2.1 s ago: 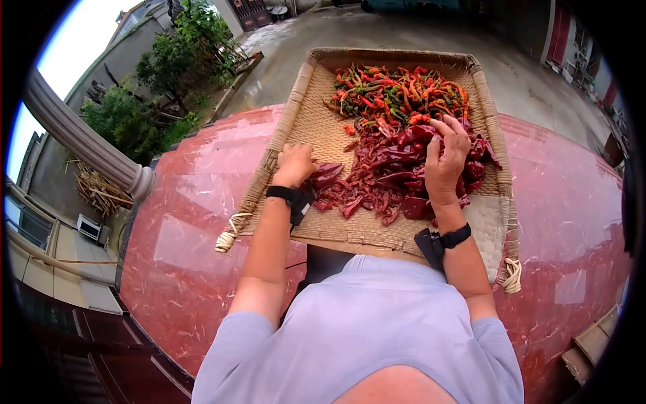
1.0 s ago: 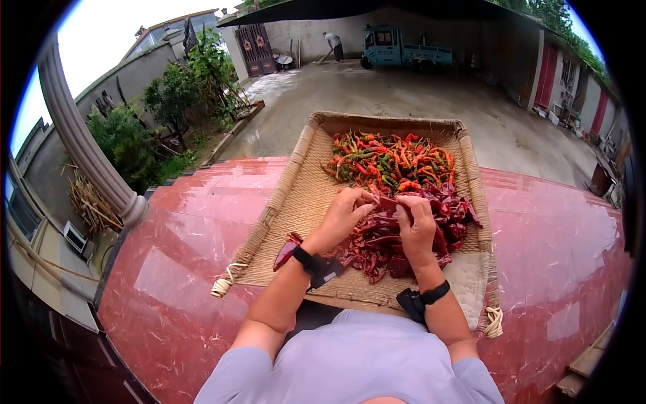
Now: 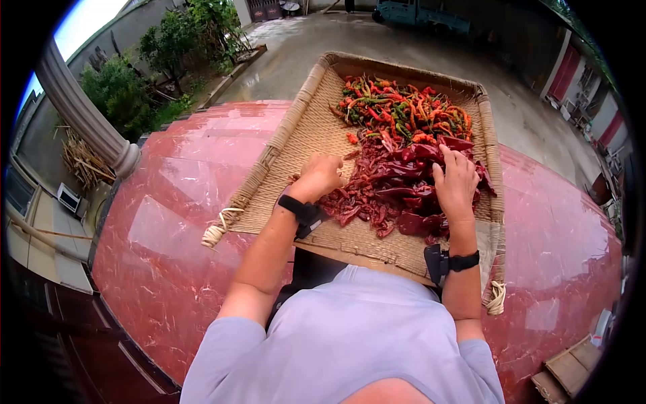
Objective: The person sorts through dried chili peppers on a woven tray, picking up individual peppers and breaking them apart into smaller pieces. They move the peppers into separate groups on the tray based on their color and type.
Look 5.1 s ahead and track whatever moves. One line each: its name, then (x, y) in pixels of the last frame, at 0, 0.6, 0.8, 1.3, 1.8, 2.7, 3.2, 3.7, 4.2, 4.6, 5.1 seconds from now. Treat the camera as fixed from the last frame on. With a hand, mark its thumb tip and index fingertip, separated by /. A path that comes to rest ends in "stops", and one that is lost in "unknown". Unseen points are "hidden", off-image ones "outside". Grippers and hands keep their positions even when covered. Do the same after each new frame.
dark red dried pepper: (294, 181) (307, 186) (309, 188) (314, 190) (351, 169) (396, 156) (412, 180) (400, 178) (397, 173) (392, 173) (388, 164)
flat dark red dried pepper: hidden (352, 179) (359, 182) (388, 191) stops
left hand: (338, 180)/(336, 165) (339, 178)/(343, 175) (342, 178)/(344, 168) (297, 199)/(305, 180) (332, 177)/(342, 159) (383, 161)/(382, 135) (360, 182)/(370, 156) (315, 211)/(318, 204) (358, 219)/(354, 205) (333, 177)/(333, 165) (374, 175)/(376, 162)
right hand: (437, 167)/(444, 149) (370, 185)/(365, 160) (372, 181)/(372, 172) (400, 171)/(398, 164) (394, 176)/(392, 170) (398, 176)/(397, 168) (405, 173)/(403, 166) (399, 177)/(396, 171) (403, 174)/(399, 170) stops

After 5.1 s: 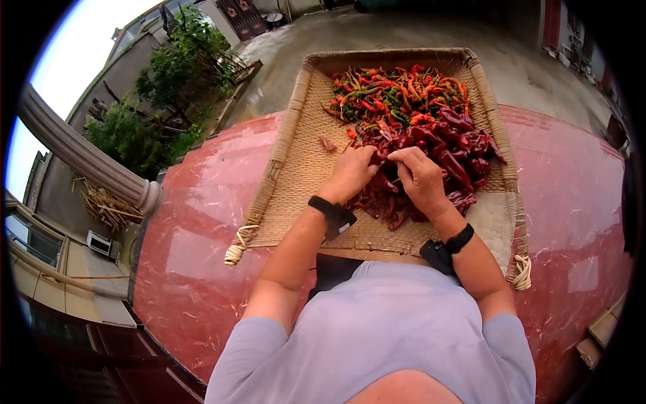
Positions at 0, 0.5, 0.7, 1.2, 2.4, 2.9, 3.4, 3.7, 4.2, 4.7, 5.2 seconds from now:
dark red dried pepper: (378, 157) (378, 164) (342, 134) (336, 158) (328, 137) (322, 143) stops
flat dark red dried pepper: (383, 182) (383, 182) (383, 182) (379, 180) (315, 128) stops
wrinkled dark red dried pepper: hidden hidden hidden hidden (403, 156) (378, 164) (302, 165) (313, 170) stops
short dark red dried pepper: hidden hidden hidden hidden hidden hidden (383, 165) (383, 165) (379, 167) (384, 172) (313, 164)
left hand: (375, 168)/(375, 155) (376, 173)/(377, 166) (337, 143)/(336, 129) (377, 191)/(384, 173) (330, 160)/(335, 143) (384, 168)/(382, 165) (344, 157)/(330, 143) (372, 181)/(363, 165) (370, 186)/(377, 169) (378, 179)/(382, 165) (326, 164)/(320, 151)
right hand: (402, 161)/(394, 155) (393, 163)/(389, 150) (391, 166)/(394, 151) (387, 184)/(387, 173) (408, 155)/(401, 135) (388, 173)/(386, 144) (405, 165)/(399, 149) (404, 168)/(401, 161) (391, 176)/(386, 164) (390, 178)/(383, 158) (391, 192)/(389, 180)

